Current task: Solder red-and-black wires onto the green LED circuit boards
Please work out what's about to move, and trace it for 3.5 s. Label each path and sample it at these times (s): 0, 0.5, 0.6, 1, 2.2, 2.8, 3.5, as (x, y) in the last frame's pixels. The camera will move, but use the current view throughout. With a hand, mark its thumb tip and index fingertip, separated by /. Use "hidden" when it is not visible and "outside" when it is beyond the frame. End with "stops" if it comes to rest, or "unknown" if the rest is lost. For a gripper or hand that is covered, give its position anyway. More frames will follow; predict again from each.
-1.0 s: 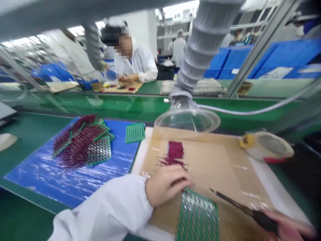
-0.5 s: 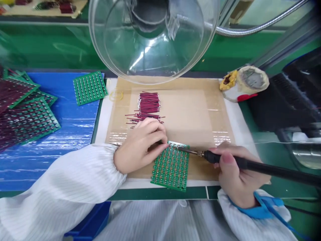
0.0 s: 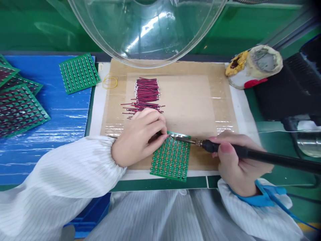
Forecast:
black soldering iron: (241, 151) (239, 150) (239, 150) hidden (255, 155) (250, 156) (262, 154)
left hand: (167, 134)/(165, 136) (166, 133)/(164, 136) (166, 133)/(164, 136) (162, 115)/(161, 114) (172, 137)/(169, 138) (171, 135)/(169, 137) (168, 123)/(166, 122)

